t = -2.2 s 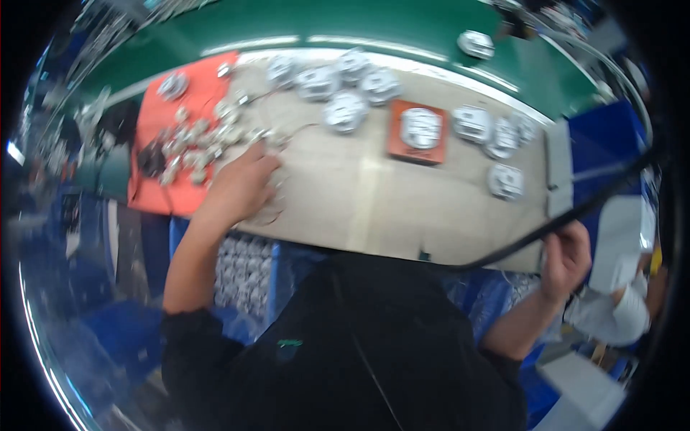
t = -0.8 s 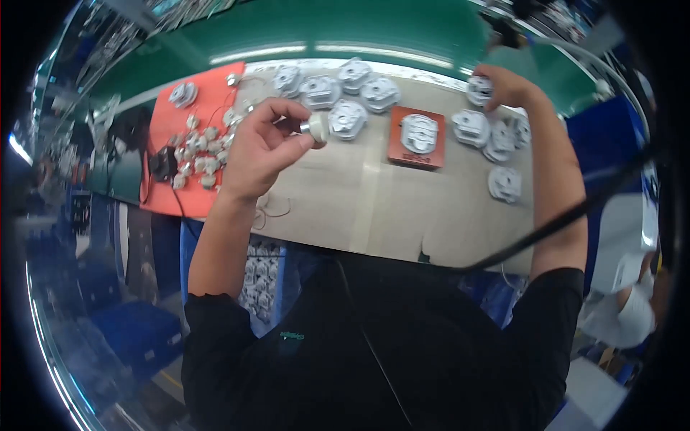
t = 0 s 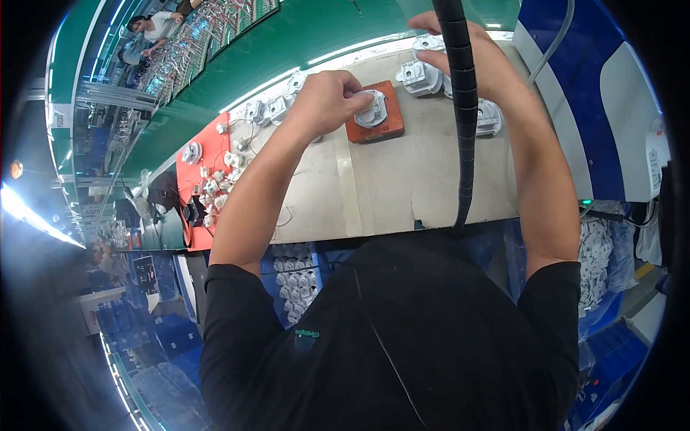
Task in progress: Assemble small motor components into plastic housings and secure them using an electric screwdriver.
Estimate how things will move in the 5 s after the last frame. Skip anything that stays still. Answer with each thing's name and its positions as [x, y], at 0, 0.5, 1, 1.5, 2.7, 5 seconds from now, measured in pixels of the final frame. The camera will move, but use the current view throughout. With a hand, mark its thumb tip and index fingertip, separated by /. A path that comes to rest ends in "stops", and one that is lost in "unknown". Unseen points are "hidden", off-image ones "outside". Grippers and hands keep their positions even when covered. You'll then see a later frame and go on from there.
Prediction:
white plastic housing: [371, 109] [371, 109] [376, 109] [376, 110] [380, 106] [286, 303]
small wired motor: [363, 100] [362, 101] [376, 98] [379, 98] [384, 96] [281, 306]
black electric screwdriver: outside outside outside [347, 17] [323, 10] hidden
left hand: [368, 96]/[355, 93] [367, 105]/[359, 95] [370, 107]/[368, 92] [371, 108]/[374, 88] [383, 120]/[374, 87] [292, 306]/[281, 305]
right hand: [422, 47]/[419, 22] outside unknown

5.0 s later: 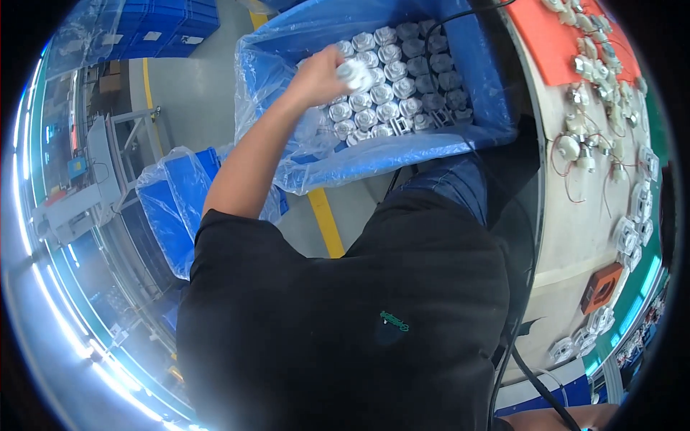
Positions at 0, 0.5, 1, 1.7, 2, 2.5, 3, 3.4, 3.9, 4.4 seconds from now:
white plastic housing: [355, 75] [321, 127] hidden hidden hidden hidden hidden hidden hidden hidden
white plastic housing: [606, 315] [606, 315] [606, 315] [606, 315] [601, 316] [595, 318] [602, 335] [610, 285] [603, 281] [607, 331]
small wired motor: hidden hidden hidden hidden hidden hidden hidden hidden [661, 239] [616, 320]
left hand: [354, 89]/[346, 66] [320, 118]/[320, 115] [320, 117]/[319, 114] outside unknown

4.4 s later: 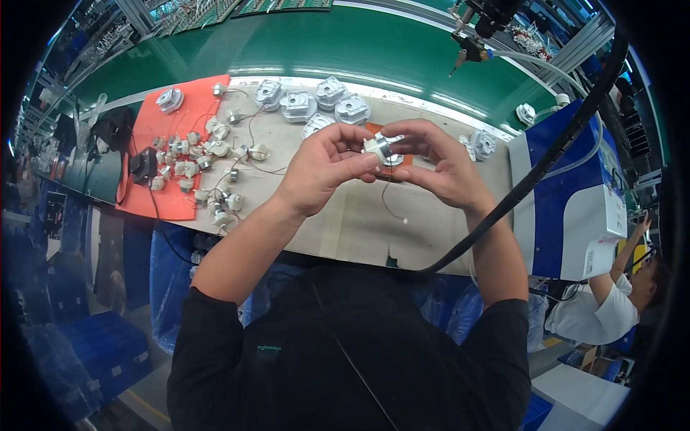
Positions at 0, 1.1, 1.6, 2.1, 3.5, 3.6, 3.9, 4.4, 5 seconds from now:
small wired motor: [378, 147] [400, 143] [400, 142] [399, 142] [396, 139] [396, 138] [402, 141] stops
black electric screwdriver: [487, 22] [487, 22] [487, 22] [491, 25] [445, 95] [445, 93] [473, 72] [443, 75] [495, 50]
left hand: [371, 160]/[370, 135] [378, 157]/[393, 133] [380, 156]/[396, 132] [380, 158]/[390, 134] [376, 153]/[388, 129] [375, 154]/[385, 130] [380, 156]/[393, 133] stops
right hand: [398, 174]/[391, 126] [403, 146]/[404, 134] [405, 146]/[403, 132] outside [451, 39]/[463, 19] [448, 39]/[460, 18] [472, 6]/outside [422, 27]/[437, 2] outside

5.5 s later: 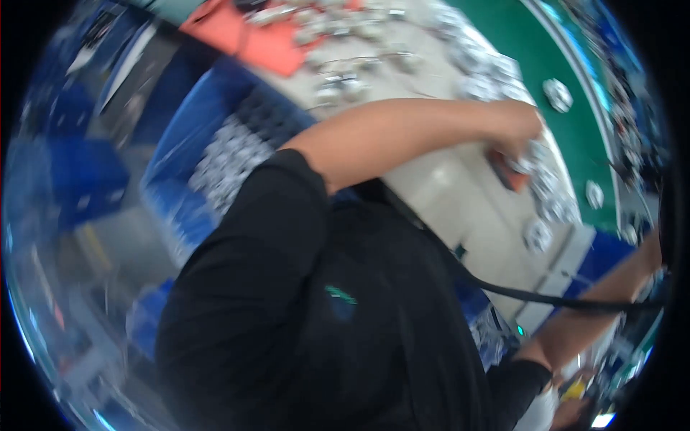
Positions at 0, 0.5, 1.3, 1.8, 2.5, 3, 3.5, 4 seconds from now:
white plastic housing: [523, 158] [210, 152] [256, 228] hidden hidden hidden hidden hidden
small wired motor: [351, 137] [207, 151] hidden hidden hidden hidden hidden hidden
white plastic housing: [557, 95] [557, 95] [557, 95] [557, 95] [557, 95] [519, 51] [544, 127] [536, 111]
white plastic housing: [594, 194] [594, 194] [594, 194] [594, 194] [594, 194] [598, 117] [567, 167] hidden
left hand: [511, 153]/[523, 143] [204, 164]/[199, 146] [248, 234]/[247, 227] [241, 231]/[240, 228] outside [532, 68]/[537, 47] [560, 130]/[554, 104] [164, 81]/[153, 82]

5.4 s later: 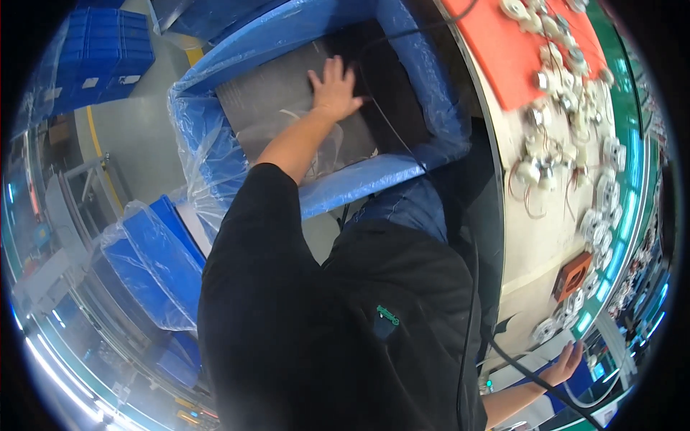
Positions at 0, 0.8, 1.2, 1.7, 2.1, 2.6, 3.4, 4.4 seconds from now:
white plastic housing: hidden hidden hidden [587, 266] [587, 266] [597, 294] [574, 273] [593, 309]
small wired motor: hidden hidden hidden hidden hidden hidden [601, 115] [638, 231]
dark printed divider sheet: [318, 110] [312, 109] [316, 128] stops
left hand: [361, 98]/[349, 63] [275, 117]/[245, 116] [314, 173]/[300, 180] [263, 173]/[267, 164] outside [553, 25]/[543, 10] [594, 124]/[595, 107] [653, 228]/[644, 224]
right hand: [573, 347]/[580, 342] [568, 342]/[574, 340] [566, 358]/[572, 353] [570, 341]/[578, 336] [589, 280]/[600, 280] [591, 303]/[603, 298] [568, 283]/[585, 275] [592, 307]/[611, 297]

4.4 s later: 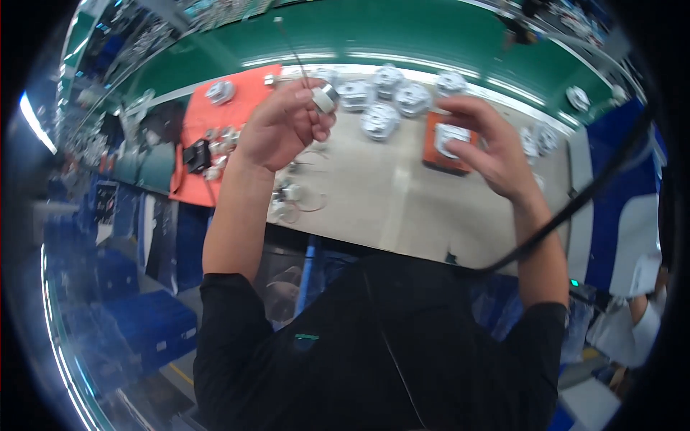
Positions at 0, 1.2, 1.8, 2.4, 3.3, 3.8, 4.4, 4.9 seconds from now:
black electric screwdriver: [523, 22] [523, 22] [523, 22] [529, 27] [504, 81] [497, 84] [478, 64] [490, 63]
white plastic housing: [452, 140] [455, 143] [459, 140] [453, 141] [454, 140] [454, 138] [461, 140] [467, 136]
small wired motor: [325, 98] [462, 135] [460, 133] [458, 134] [459, 133] [459, 130] [465, 133] [473, 128]
left hand: [300, 89]/[323, 85] [447, 148]/[448, 125] [448, 150]/[447, 127] [445, 151]/[443, 125] [443, 149]/[444, 124] [445, 147]/[443, 122] [448, 149]/[450, 124] [453, 145]/[454, 117]
right hand: [448, 142]/[444, 105] [465, 138]/[467, 122] [468, 132]/[465, 114] unknown

